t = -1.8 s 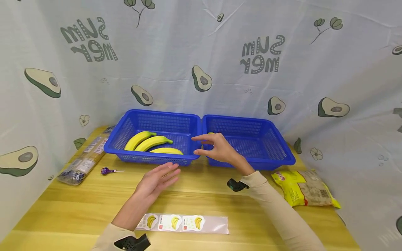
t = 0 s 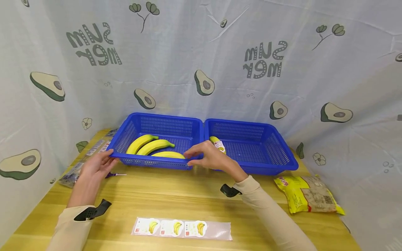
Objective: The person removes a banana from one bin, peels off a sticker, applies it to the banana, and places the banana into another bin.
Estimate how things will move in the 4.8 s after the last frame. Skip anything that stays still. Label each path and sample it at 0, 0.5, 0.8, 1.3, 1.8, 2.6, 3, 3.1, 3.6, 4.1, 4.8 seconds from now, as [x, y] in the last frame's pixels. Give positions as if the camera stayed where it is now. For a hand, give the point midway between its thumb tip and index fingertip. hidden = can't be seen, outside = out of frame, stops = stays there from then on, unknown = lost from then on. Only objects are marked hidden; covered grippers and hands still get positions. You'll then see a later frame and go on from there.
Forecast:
right hand: [193, 161] [184, 139] [178, 133] [175, 131] [172, 130] [170, 139] [171, 142] [171, 143] [172, 144] [171, 144] [171, 139]

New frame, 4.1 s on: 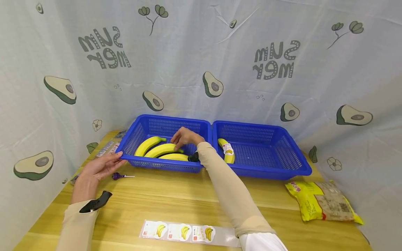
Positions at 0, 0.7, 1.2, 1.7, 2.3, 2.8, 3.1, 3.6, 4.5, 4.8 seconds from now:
yellow banana: [163, 148] [164, 145] [166, 142] [169, 136] [179, 133] [182, 136] [185, 139] [197, 146] [213, 169] [215, 174]
right hand: [179, 147] [179, 141] [183, 139] [188, 135] [199, 132] [204, 136] [207, 138] [221, 147] [237, 172] [238, 177]

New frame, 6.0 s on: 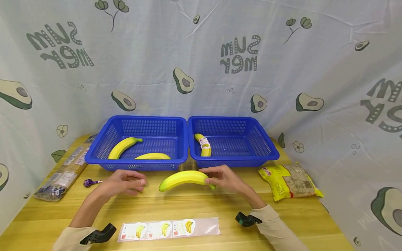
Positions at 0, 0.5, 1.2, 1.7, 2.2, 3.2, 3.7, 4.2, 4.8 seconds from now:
left hand: [151, 182] [169, 185] [175, 189] [176, 191] [176, 191] [172, 201] [173, 218] [176, 226] [178, 230]
right hand: [209, 178] [208, 179] [211, 184] stops

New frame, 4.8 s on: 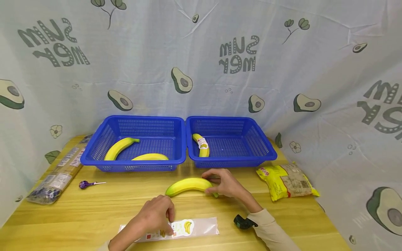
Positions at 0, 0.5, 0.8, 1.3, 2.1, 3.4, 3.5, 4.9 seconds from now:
banana label sticker: [183, 228] [184, 231] [187, 228] [190, 222] [195, 211] [197, 206] [198, 206] [199, 202]
sticker backing strip: [170, 231] [170, 232] [173, 230] [177, 226] [183, 216] [185, 208] [185, 208] [187, 212]
left hand: [177, 231] [179, 230] [181, 227] [188, 222] [191, 206] [192, 200] [191, 200] [195, 208]
right hand: [211, 186] [212, 183] [210, 184] [203, 191] [194, 202] [200, 203] [201, 203] [205, 196]

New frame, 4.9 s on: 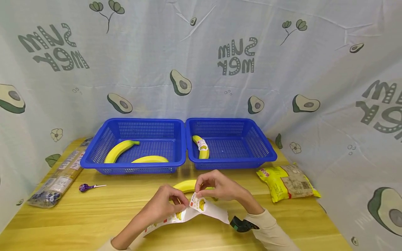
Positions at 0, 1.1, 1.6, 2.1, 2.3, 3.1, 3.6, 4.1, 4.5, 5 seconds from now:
banana label sticker: [199, 204] [200, 207] [201, 206] [198, 205] [196, 203] [193, 187] [193, 185] stops
sticker backing strip: [187, 214] [186, 221] stops
left hand: [194, 209] [195, 217] [197, 221] [198, 208] [197, 205] [193, 190] [191, 186] stops
right hand: [204, 197] [205, 200] [203, 200] [199, 200] [200, 198] [205, 182] [204, 179] stops

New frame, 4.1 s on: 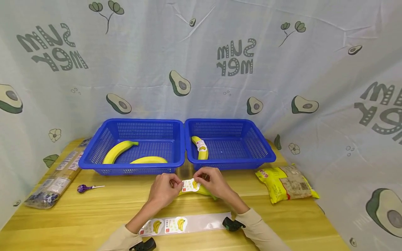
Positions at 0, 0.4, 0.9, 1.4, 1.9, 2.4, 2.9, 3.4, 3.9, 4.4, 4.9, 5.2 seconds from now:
yellow banana: [189, 188] [189, 188] [189, 187] [189, 187] [189, 187] [189, 187] [191, 189] [197, 193] [202, 194] [216, 186] [217, 164] [216, 154]
banana label sticker: [191, 185] [190, 185] [190, 185] [189, 185] [190, 186] [190, 186] [191, 187] [197, 192] [202, 193] [217, 185] [218, 164] [218, 154]
left hand: [188, 187] [187, 187] [190, 185] [192, 187] [191, 188] [189, 190] [186, 192] [192, 194] [196, 190] [197, 183] [199, 172] [199, 167]
right hand: [201, 180] [200, 180] [200, 181] [199, 185] [200, 187] [201, 188] [200, 188] [199, 185] [204, 187] [219, 176] [222, 157] [223, 146]

